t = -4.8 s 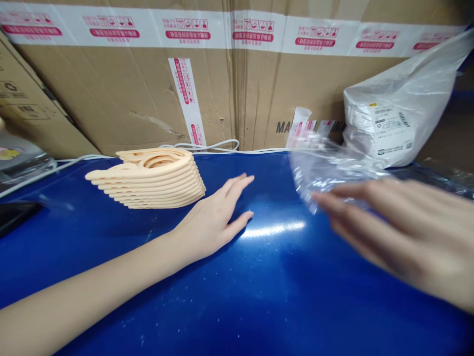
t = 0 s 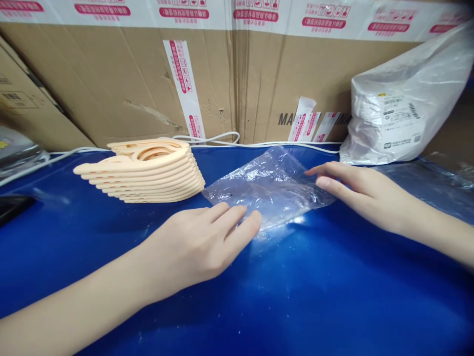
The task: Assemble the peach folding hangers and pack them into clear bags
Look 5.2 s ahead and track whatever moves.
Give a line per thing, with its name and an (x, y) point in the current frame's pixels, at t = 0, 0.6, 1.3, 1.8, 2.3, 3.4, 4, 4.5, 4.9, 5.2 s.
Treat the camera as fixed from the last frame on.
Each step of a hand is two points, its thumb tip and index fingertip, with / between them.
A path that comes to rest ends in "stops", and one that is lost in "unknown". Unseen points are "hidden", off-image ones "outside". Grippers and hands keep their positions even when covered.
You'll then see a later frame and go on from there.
clear plastic bag: (268, 192) (268, 199) (274, 197) (290, 209) (293, 229) (278, 219) (273, 217) (277, 223) stops
peach folding hanger: (142, 156) (142, 156) (142, 156) (142, 156) (142, 156) hidden (145, 154) (214, 154) (292, 232) (283, 220)
left hand: (241, 229)/(257, 215) (262, 269)/(273, 243) (246, 234)/(248, 230) (243, 235)/(248, 199) (246, 259)/(254, 204) (228, 198)/(235, 125) (154, 170)/(157, 136) (228, 199)/(216, 106) (295, 278)/(295, 193) (279, 261)/(275, 184)
right hand: (313, 187)/(305, 181) (311, 192)/(302, 179) (314, 184)/(305, 171) (310, 205)/(302, 199) (302, 254)/(271, 210) (321, 234)/(292, 189) (315, 231)/(287, 190) (341, 181)/(321, 175) (330, 220)/(311, 192) (323, 213)/(305, 188)

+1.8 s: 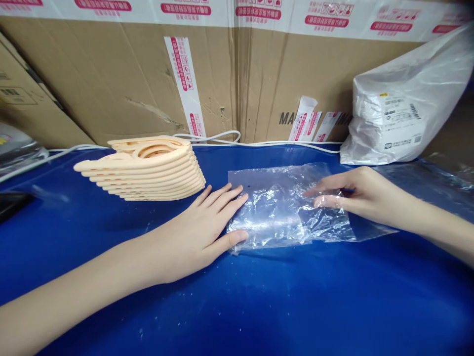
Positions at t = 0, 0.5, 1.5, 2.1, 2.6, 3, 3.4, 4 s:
clear plastic bag: (293, 207) (296, 227) (280, 217) (275, 216) (282, 220) stops
peach folding hanger: (143, 154) (143, 154) hidden (147, 151) (220, 148) (298, 230) (287, 218) (301, 214)
left hand: (245, 232)/(250, 197) (248, 257)/(256, 202) (232, 194)/(239, 121) (156, 166)/(158, 132) (232, 196)/(221, 102) (298, 276)/(299, 190) (282, 259)/(278, 182) (293, 257)/(283, 181)
right hand: (312, 204)/(304, 198) (304, 252)/(272, 209) (323, 232)/(294, 188) (317, 229)/(289, 189) (345, 179)/(325, 173) (335, 217)/(314, 190) (327, 211)/(308, 186) (314, 247)/(303, 185)

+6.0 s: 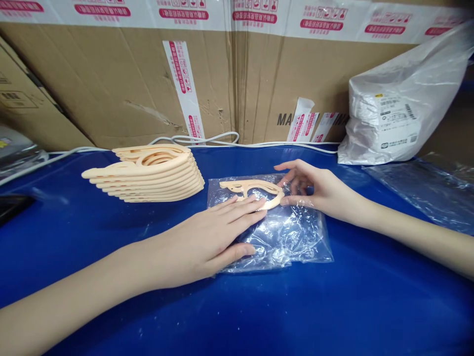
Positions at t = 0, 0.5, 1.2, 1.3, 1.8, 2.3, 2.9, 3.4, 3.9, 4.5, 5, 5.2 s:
clear plastic bag: (273, 223) (271, 223) (262, 221) (261, 219) (262, 217) (262, 217) (262, 217) (262, 217) (272, 216) (265, 217) stops
peach folding hanger: (252, 194) (246, 192) (242, 187) stops
peach folding hanger: (144, 161) (144, 161) (144, 161) (155, 165) (200, 179) (255, 196) (263, 209) (281, 228) (358, 168) (319, 207) (295, 219) (285, 219)
right hand: (281, 203)/(275, 172) (275, 204)/(270, 172) (333, 255)/(292, 178) (330, 255)/(291, 179) (332, 246)/(292, 177) (317, 189)/(301, 170) (306, 210)/(293, 182) (301, 283)/(279, 192) (370, 190)/(341, 136) (339, 225)/(301, 177) (323, 241)/(286, 183) (320, 229)/(287, 181)

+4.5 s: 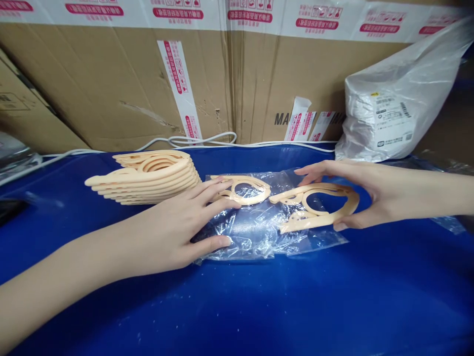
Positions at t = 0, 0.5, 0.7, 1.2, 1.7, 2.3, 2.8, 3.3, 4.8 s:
peach folding hanger: (317, 207) (292, 219) (283, 219) (256, 227) (241, 227) (241, 224) (253, 235) stops
peach folding hanger: (144, 167) (144, 167) (144, 167) (144, 167) (144, 167) (144, 167) (144, 167) hidden (260, 189)
left hand: (229, 241)/(242, 204) (227, 250)/(242, 196) (231, 258)/(243, 198) (235, 248)/(246, 204) (235, 244)/(246, 196) (229, 241)/(243, 196) (151, 188)/(164, 133) unknown
right hand: (337, 224)/(298, 177) (321, 241)/(284, 184) (318, 228)/(285, 181) (298, 226)/(274, 188) (282, 236)/(268, 190) (311, 251)/(277, 179) (335, 251)/(288, 179) (318, 188)/(302, 168) (277, 222)/(255, 157)

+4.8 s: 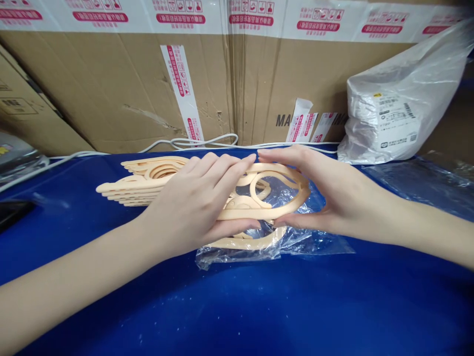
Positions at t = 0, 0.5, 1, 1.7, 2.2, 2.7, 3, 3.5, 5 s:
clear plastic bag: (274, 233) (268, 216) (269, 216) (269, 225) (268, 224) (265, 225) (262, 226) stops
peach folding hanger: (261, 192) (344, 178) (286, 185) (291, 195) (277, 189) (274, 191) (271, 192) (267, 194) (237, 196)
left hand: (261, 227)/(255, 161) (233, 224)/(243, 199) (235, 225)/(244, 200) (238, 242)/(245, 210) (238, 243)/(244, 211) (235, 242)/(245, 209) (235, 241)/(258, 205) (235, 240)/(267, 214) (201, 213)/(201, 217)
right hand: (278, 225)/(256, 160) (348, 185)/(328, 147) (294, 204)/(284, 154) (322, 200)/(310, 164) (303, 198)/(296, 167) (297, 200)/(288, 186) (299, 202)/(287, 186) (297, 205)/(285, 186) (267, 200)/(259, 189)

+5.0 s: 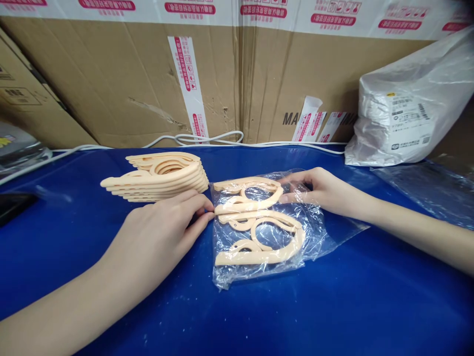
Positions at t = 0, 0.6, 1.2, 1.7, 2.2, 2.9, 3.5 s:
left hand: (212, 211)/(210, 216) (218, 211)/(213, 213) (218, 207)/(210, 217) (214, 214)/(207, 221) (212, 212)/(215, 207) (214, 216)/(208, 218) (229, 251)/(210, 237)
right hand: (280, 200)/(269, 188) (282, 201)/(277, 192) (281, 202)/(279, 193) (282, 200)/(278, 191) (283, 200)/(279, 192) (288, 207)/(298, 201) (305, 236)/(325, 222)

